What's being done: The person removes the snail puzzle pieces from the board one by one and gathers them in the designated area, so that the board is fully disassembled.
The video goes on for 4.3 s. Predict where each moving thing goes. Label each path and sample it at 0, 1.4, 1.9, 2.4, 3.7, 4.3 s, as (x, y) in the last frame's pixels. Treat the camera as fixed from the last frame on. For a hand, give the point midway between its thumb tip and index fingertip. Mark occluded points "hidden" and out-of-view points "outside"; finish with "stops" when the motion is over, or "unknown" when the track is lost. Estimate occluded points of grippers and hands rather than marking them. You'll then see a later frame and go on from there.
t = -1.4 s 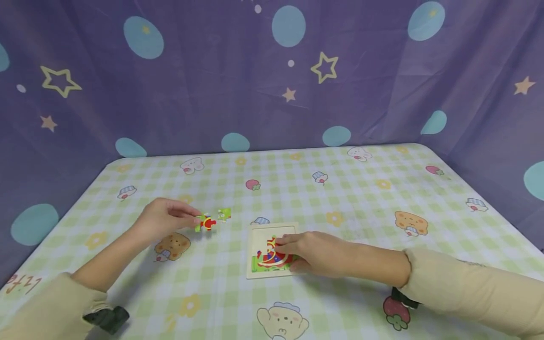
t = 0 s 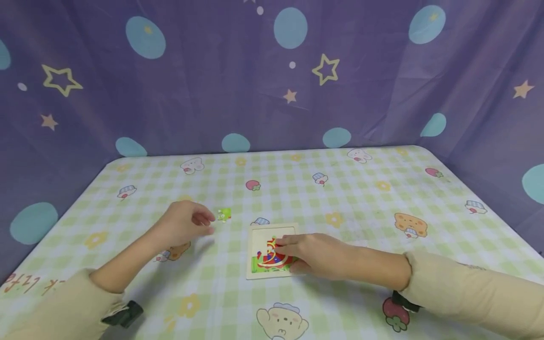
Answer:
red, yellow and blue center puzzle piece: (272, 246) (274, 247) (274, 246) (253, 242) (200, 237) hidden
left hand: (209, 227) (264, 249) (266, 245) (244, 237) (192, 227) (229, 221)

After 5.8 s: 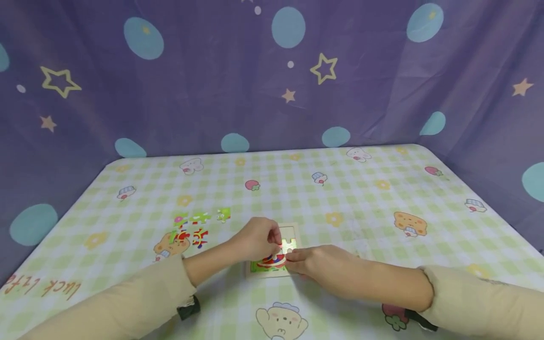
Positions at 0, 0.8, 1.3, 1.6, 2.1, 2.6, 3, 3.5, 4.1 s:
green and cream edge puzzle piece: (287, 246) (287, 245) (270, 220) (249, 226) (224, 236) stops
left hand: (272, 248) (274, 243) (256, 221) (236, 225) (212, 237) (216, 231) (243, 250) (251, 261) (252, 259)

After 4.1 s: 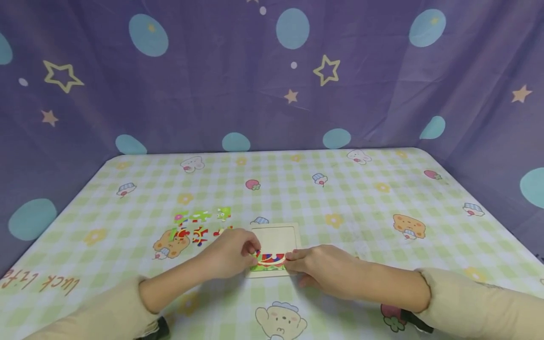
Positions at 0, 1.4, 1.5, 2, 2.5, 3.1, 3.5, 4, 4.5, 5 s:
green corner puzzle piece with shell rim: (258, 262) (228, 253) (219, 251) (181, 251) (173, 255) stops
red and blue striped edge puzzle piece: (273, 261) (273, 261) (273, 261) (273, 261) (273, 261) (273, 261) (273, 261) (274, 260) (272, 266) (272, 275)
left hand: (252, 258) (219, 246) (210, 245) (173, 244) (166, 244) (217, 249) (247, 257) (261, 260) (263, 262) (267, 269)

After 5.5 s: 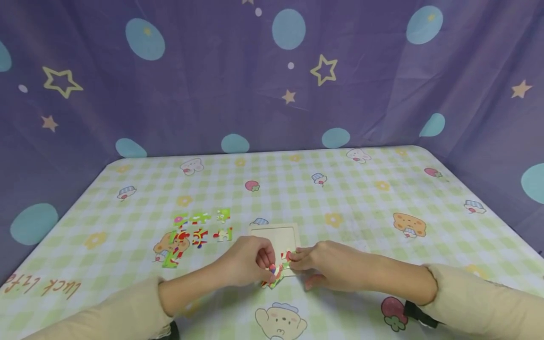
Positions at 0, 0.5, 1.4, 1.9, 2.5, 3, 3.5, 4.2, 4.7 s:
red and blue striped edge puzzle piece: (273, 276) (257, 263) (198, 260) stops
green corner puzzle piece with red mushroom: (286, 260) (286, 260) (286, 260) (286, 260) (286, 260) (288, 260) (289, 260) (253, 253) hidden
left hand: (267, 273) (252, 258) (198, 258) (198, 248) (257, 252) (275, 261) (278, 260) (242, 249) unknown
right hand: (291, 277) (291, 278) (291, 277) (290, 277) (290, 276) (288, 266) (290, 257) (291, 256) unknown

